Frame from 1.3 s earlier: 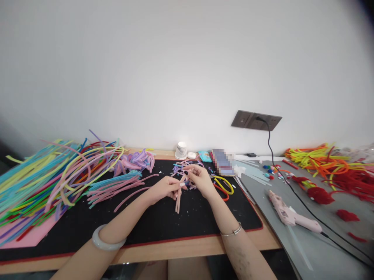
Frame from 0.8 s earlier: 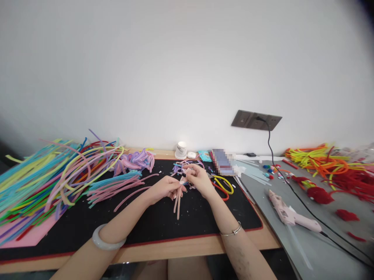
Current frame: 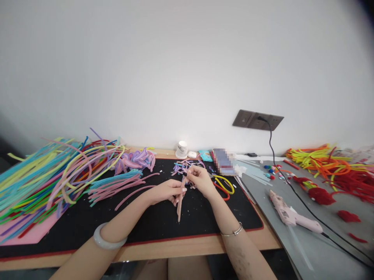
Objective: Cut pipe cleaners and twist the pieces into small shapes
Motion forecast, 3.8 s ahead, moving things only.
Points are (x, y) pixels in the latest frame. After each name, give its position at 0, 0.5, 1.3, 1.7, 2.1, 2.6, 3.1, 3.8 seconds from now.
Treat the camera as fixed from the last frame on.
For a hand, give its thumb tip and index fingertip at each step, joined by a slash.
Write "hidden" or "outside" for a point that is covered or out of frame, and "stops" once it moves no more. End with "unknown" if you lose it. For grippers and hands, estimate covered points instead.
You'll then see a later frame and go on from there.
folded pink pipe cleaner piece: (181, 196) (182, 183) (182, 176) stops
left hand: (187, 190)/(183, 196) (181, 175)/(180, 179) (176, 169)/(176, 167) (176, 169)/(176, 168) (177, 170)/(177, 169) (177, 171)/(177, 172) stops
right hand: (186, 174)/(190, 177) (188, 171)/(191, 175) (185, 176)/(189, 180) (185, 176)/(188, 180) (188, 173)/(189, 180) (182, 178)/(185, 186) stops

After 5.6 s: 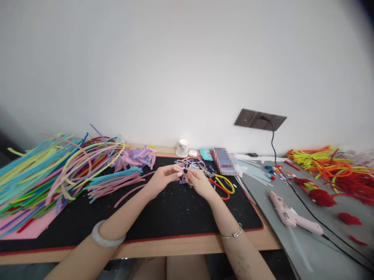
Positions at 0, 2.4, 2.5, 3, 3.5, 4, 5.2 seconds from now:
folded pink pipe cleaner piece: (183, 172) hidden hidden hidden (172, 175) (176, 169) (178, 171)
curved pink pipe cleaner: (130, 192) (130, 192) (129, 193) (154, 188) (190, 179) (188, 186) (184, 185)
right hand: (185, 171)/(188, 181) (144, 171)/(133, 172) (139, 176)/(130, 175) unknown

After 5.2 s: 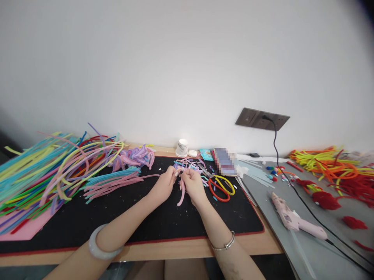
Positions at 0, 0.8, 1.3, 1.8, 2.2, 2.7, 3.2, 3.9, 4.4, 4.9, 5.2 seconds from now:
folded pink pipe cleaner piece: (177, 171) (174, 170) (179, 176) (181, 186) (179, 190) (183, 199) (184, 199) (179, 186) (176, 192) (172, 198) (172, 198)
curved pink pipe cleaner: (183, 186) (192, 189) (192, 185) (190, 175) (187, 177) (185, 181) (186, 181) (186, 181) (188, 183) (188, 187) (188, 187)
left hand: (176, 173)/(176, 178) (176, 169)/(175, 175) (181, 173)/(182, 179) (181, 177)/(183, 176) (180, 185)/(182, 177) (181, 191)/(179, 185) (180, 191)/(179, 189) (180, 188)/(177, 190) (181, 188)/(176, 199) (180, 195)/(178, 205) (181, 192)/(179, 205)
right hand: (182, 173)/(183, 177) (186, 177)/(181, 173) (184, 170)/(185, 174) (185, 174)/(188, 179) (182, 181)/(187, 185) (182, 186)/(183, 188) (182, 190)/(183, 189) (185, 189)/(185, 189) (186, 190)/(188, 196) (187, 196)/(186, 198) (187, 195)/(185, 199)

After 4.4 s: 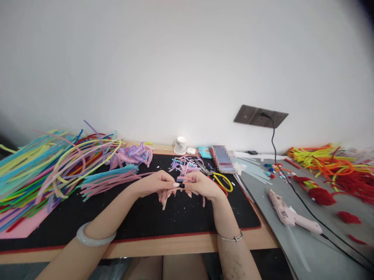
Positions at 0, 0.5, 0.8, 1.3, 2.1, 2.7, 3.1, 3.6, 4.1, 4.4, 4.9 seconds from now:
folded pink pipe cleaner piece: (174, 189) (169, 195) (170, 195) (174, 193) (174, 195) (178, 190) (183, 182) (181, 183) (176, 180) (176, 177) (176, 182)
curved pink pipe cleaner: (186, 180) (186, 184) (186, 184) (185, 172) (183, 174) (185, 172) (190, 175) (187, 173) (186, 171) (186, 169) (181, 177)
left hand: (179, 185)/(174, 196) (178, 192)/(176, 201) (179, 189)/(177, 202) (182, 189)/(177, 201) (184, 188)/(182, 196) (184, 184)/(182, 189) (180, 176)/(181, 178) (178, 174)/(177, 178) (175, 170)/(168, 176) (177, 172)/(174, 174) (179, 174)/(174, 170)
right hand: (184, 187)/(186, 193) (185, 193)/(183, 195) (185, 192)/(182, 196) (183, 176)/(181, 177) (184, 171)/(186, 176) (185, 170)/(188, 174) (186, 173)/(191, 179) (182, 180)/(185, 184) (184, 174)/(189, 180) (189, 165)/(191, 175) (184, 173)/(186, 178)

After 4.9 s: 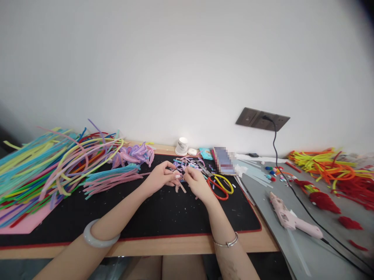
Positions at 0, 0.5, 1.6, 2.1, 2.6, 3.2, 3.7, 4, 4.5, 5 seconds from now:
folded pink pipe cleaner piece: (178, 182) (178, 180) (177, 171) (174, 167) (171, 165) (179, 172) (182, 181) (183, 180) (185, 175) (184, 176)
curved pink pipe cleaner: (183, 177) (183, 176) (181, 174) (179, 172) (177, 172) (182, 162) (184, 172) (185, 172) (187, 170) (188, 170)
left hand: (181, 175)/(176, 171) (181, 177)/(180, 174) (179, 169)/(184, 169) (175, 165)/(178, 172) (173, 161)/(172, 168) (181, 174)/(181, 183) (183, 180)/(180, 190) (185, 179)/(181, 191) (186, 177)/(184, 187) (183, 173)/(186, 185)
right hand: (186, 173)/(188, 179) (186, 174)/(187, 179) (183, 174)/(184, 170) (182, 176)/(181, 182) (184, 176)/(181, 177) (187, 170)/(188, 172) (184, 174)/(182, 171) (184, 173)/(183, 172) (193, 165)/(196, 170) (195, 165)/(197, 168)

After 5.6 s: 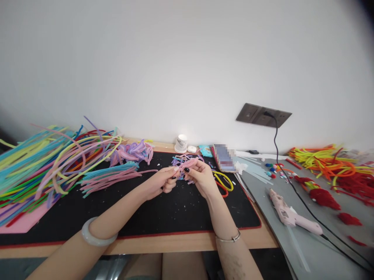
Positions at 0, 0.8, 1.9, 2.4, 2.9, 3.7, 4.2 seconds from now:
folded pink pipe cleaner piece: (183, 168) (183, 167) (186, 174) (187, 174) (186, 175) (183, 174) (183, 174)
curved pink pipe cleaner: (189, 163) (190, 163) (191, 170) (192, 169) (193, 171) (189, 172) (186, 169)
left hand: (178, 167)/(174, 177) (179, 170)/(172, 179) (182, 178)/(175, 188) (183, 175)/(178, 186) (182, 175)/(178, 186) (180, 172)/(175, 183) (183, 179)/(175, 186)
right hand: (188, 169)/(188, 167) (185, 170)/(185, 166) (187, 175)/(186, 173) (186, 168)/(188, 170) (187, 167)/(188, 171) (186, 171)/(186, 168) (180, 179)/(183, 176)

